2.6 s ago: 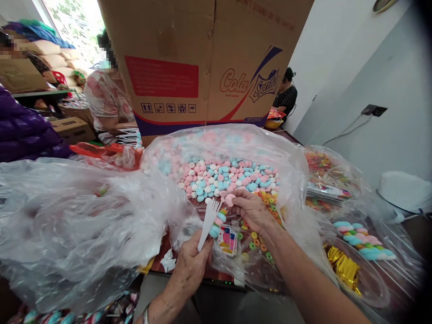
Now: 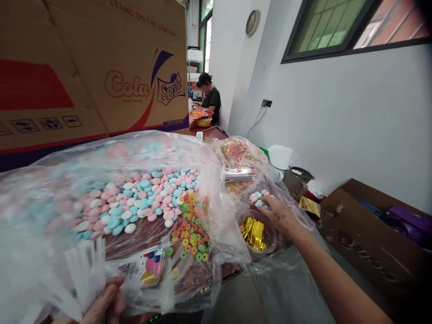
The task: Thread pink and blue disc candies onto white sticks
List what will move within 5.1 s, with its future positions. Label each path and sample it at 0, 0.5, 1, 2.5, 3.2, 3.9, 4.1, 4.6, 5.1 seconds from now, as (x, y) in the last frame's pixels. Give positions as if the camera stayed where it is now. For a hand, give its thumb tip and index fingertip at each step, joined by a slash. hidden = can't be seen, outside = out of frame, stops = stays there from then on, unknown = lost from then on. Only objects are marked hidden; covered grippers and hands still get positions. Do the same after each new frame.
bunch of white sticks: hidden (67, 276) (80, 267) (90, 273) (100, 272) stops
pink and blue candy skewer: (262, 204) (270, 211) stops
single white stick: hidden hidden hidden (122, 250) (131, 252) stops
right hand: (261, 204)/(259, 204) (259, 215)/(257, 217) unknown

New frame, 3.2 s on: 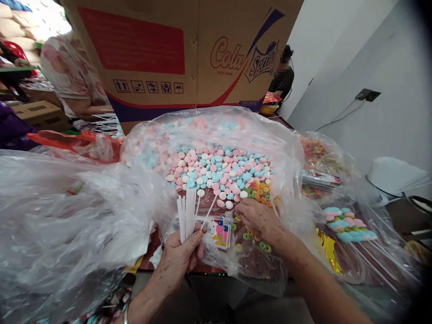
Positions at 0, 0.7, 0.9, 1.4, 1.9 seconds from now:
right hand: (242, 213)/(238, 216) (233, 205)/(231, 210) (231, 207)/(226, 205) (222, 204)/(220, 203) (220, 207)/(214, 208)

